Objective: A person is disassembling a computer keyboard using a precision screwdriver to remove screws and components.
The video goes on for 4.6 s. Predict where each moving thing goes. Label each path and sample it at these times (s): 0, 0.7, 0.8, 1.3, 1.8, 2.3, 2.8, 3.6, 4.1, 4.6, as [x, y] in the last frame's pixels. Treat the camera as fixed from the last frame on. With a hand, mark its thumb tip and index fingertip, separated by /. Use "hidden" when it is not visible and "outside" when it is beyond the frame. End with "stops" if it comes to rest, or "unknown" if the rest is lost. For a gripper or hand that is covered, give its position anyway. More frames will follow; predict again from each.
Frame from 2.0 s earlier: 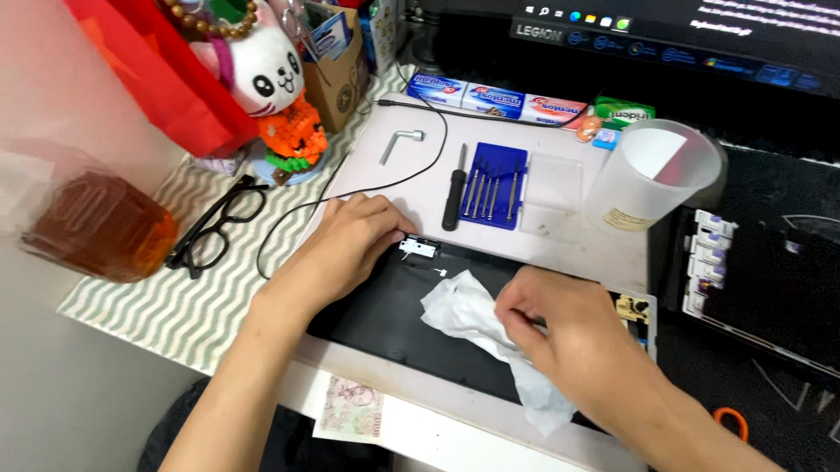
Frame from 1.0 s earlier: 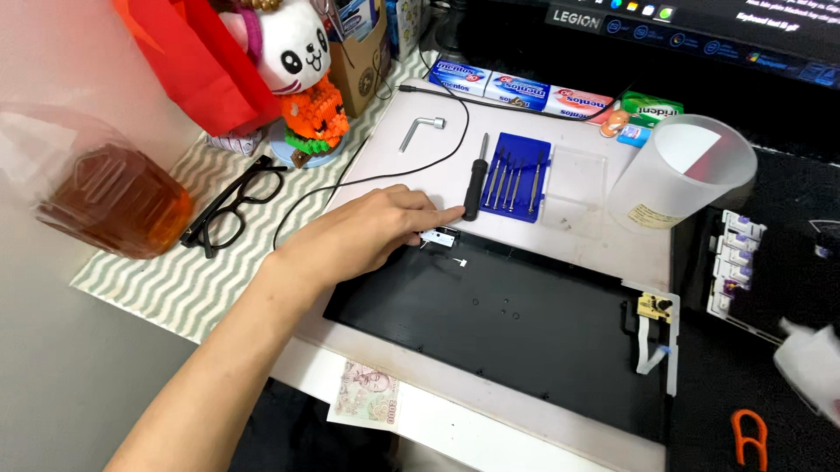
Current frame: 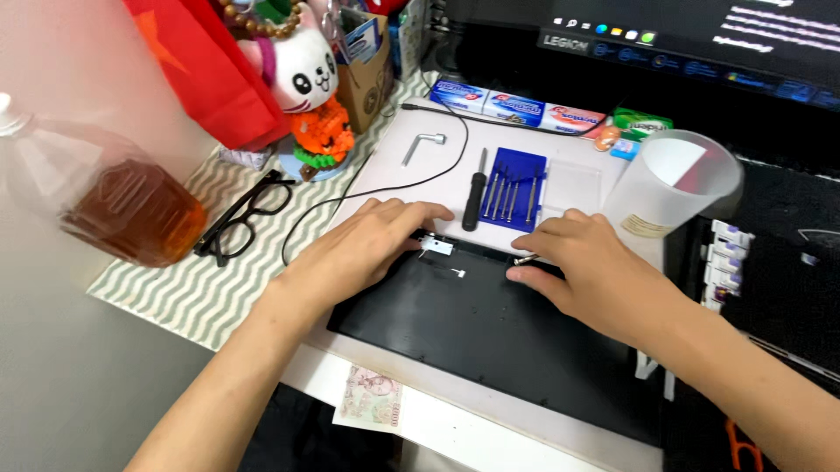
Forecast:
black keyboard bottom case: [499, 330] [504, 291] [506, 277] [519, 319] [538, 329] [526, 291] [534, 289] [553, 287] [534, 309] [510, 319]
small white USB circuit board with wire: [437, 245] [437, 245] [437, 245] [437, 245] [437, 245] [437, 245] [448, 253] [451, 277] [442, 246] [439, 246]
silver precision screwdriver: [525, 260] [543, 236] [547, 232] [546, 274] [539, 276] [556, 274] [577, 272] [577, 326] [547, 253] [520, 247]
left hand: [413, 242]/[445, 219] [377, 171]/[402, 159] [366, 153]/[391, 144] [357, 211]/[434, 249] [368, 223]/[441, 247] [349, 226]/[416, 217] [362, 261]/[398, 246] [369, 285]/[399, 268] [370, 242]/[401, 239] [397, 226]/[419, 240]
right hand: [516, 276]/[513, 251] [515, 250]/[521, 285] [517, 249]/[531, 287] [517, 288]/[555, 322] [521, 279]/[574, 286] [522, 244]/[515, 218] [505, 268]/[474, 263] [485, 290]/[486, 302] [466, 258]/[460, 270] [461, 258]/[459, 257]

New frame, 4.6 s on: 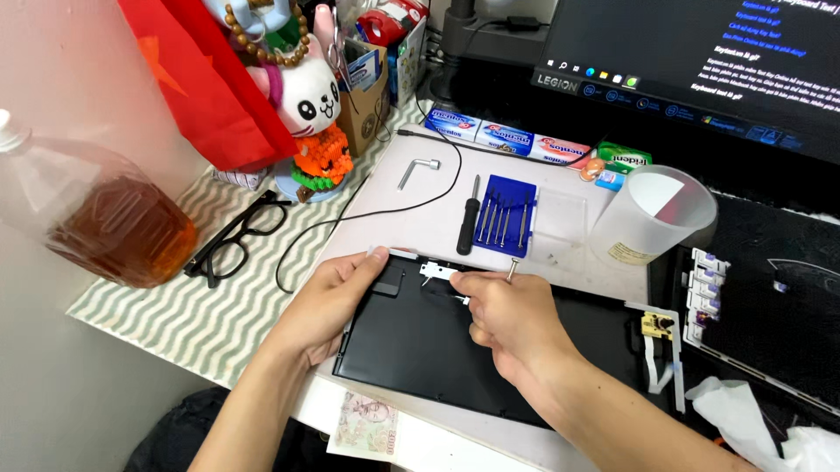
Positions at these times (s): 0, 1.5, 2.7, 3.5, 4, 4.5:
small white USB circuit board with wire: [437, 271] [441, 274] [543, 390] [597, 218] [562, 207] [556, 222]
silver precision screwdriver: [512, 271] [500, 279] [678, 423] [636, 210] hidden hidden
left hand: [393, 250]/[414, 263] [416, 281]/[416, 280] [494, 354]/[507, 392] [378, 304]/[373, 265] [358, 295]/[360, 258] [368, 289]/[361, 254]
right hand: [455, 282]/[453, 281] [457, 283]/[453, 285] [556, 408]/[559, 371] [624, 214]/[625, 234] [585, 213]/[584, 211] [622, 224]/[638, 198]

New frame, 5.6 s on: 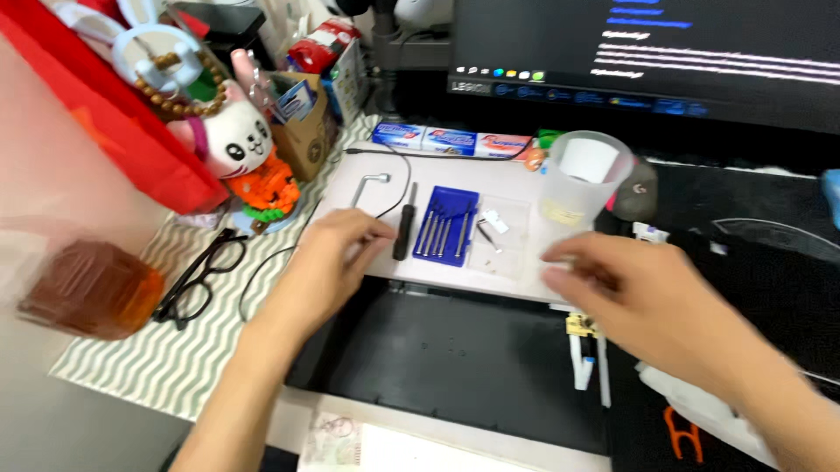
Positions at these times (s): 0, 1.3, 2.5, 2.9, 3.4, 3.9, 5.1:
silver precision screwdriver: hidden [752, 384] [631, 304] [624, 304] [619, 297] stops
left hand: [386, 245]/[395, 242] [469, 308]/[472, 297] [604, 315]/[616, 308] [617, 320]/[611, 325] [613, 317]/[587, 325] [625, 322]/[589, 325] [625, 321]/[612, 321]
right hand: [555, 280]/[547, 272] [762, 385]/[730, 371] [622, 310]/[614, 314] [605, 319]/[619, 311] [616, 299]/[635, 320] [628, 318]/[658, 321] [618, 308]/[663, 321]

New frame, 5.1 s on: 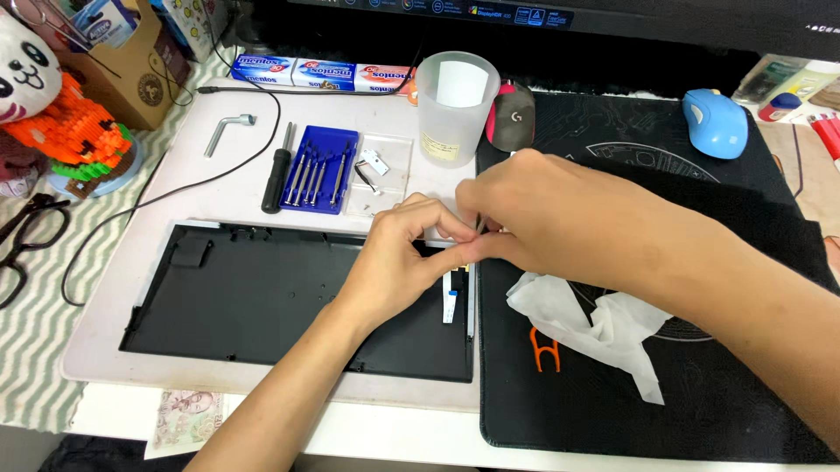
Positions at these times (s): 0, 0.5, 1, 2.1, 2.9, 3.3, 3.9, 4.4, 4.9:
silver precision screwdriver: [479, 228] [480, 247] [605, 225] [594, 254] [527, 265] [459, 229] [455, 232] [457, 227] hidden
left hand: [484, 247]/[473, 249] [468, 272]/[472, 263] [457, 253]/[457, 258] [386, 191]/[386, 193] [356, 199]/[350, 201] [401, 209]/[412, 206] [442, 215]/[462, 210] [451, 229]/[464, 228] [451, 230]/[455, 235]
right hand: [481, 236]/[519, 243] [492, 234]/[524, 241] [619, 234]/[619, 230] [609, 260]/[612, 253] [551, 260]/[545, 263] [521, 208]/[472, 216] [513, 206]/[481, 223] [510, 204]/[476, 226] [456, 218]/[506, 229]

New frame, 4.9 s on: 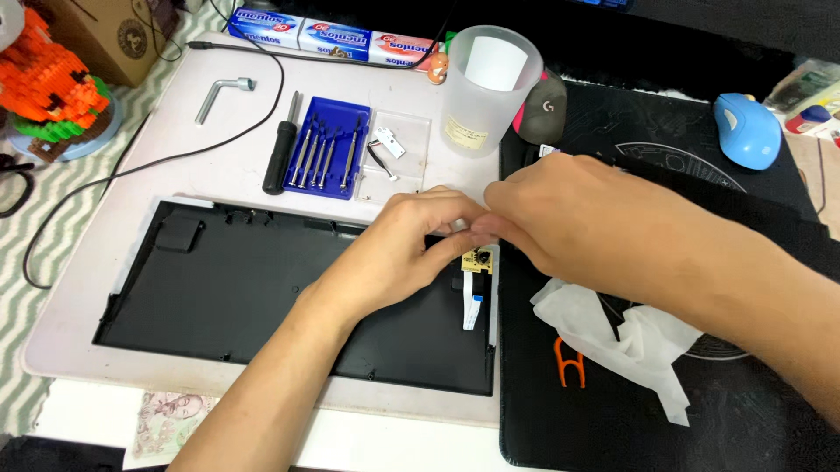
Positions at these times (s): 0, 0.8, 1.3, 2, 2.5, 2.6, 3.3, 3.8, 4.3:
silver precision screwdriver: hidden hidden hidden hidden hidden hidden [489, 241] [550, 225] [668, 245]
left hand: [487, 236]/[489, 242] [497, 244]/[490, 235] [498, 243]/[496, 238] [504, 251]/[485, 242] [502, 251]/[502, 230] [505, 251]/[500, 234] [476, 258]/[485, 257] [484, 250]/[478, 255] [386, 125]/[385, 127]
right hand: [488, 222]/[543, 237] [560, 213]/[532, 243] [533, 217]/[547, 233] [561, 219]/[526, 245] [486, 223]/[535, 234] [543, 216]/[533, 235] [541, 215]/[537, 241] [569, 218]/[573, 217] [689, 252]/[674, 237]

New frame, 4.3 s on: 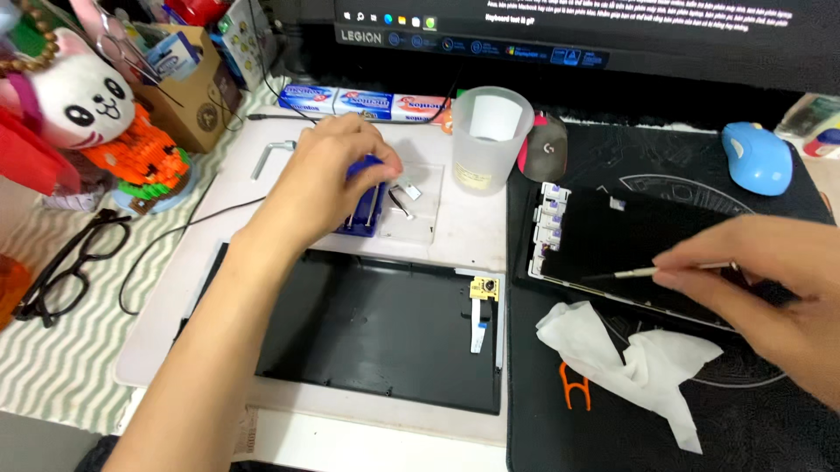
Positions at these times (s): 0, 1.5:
silver precision screwdriver: [650, 271] [625, 403]
yellow circuit board with ribbon cable: [484, 287] [482, 264]
left hand: [399, 176]/[398, 178] [488, 259]/[483, 257]
right hand: [668, 277]/[655, 264] [642, 404]/[637, 393]

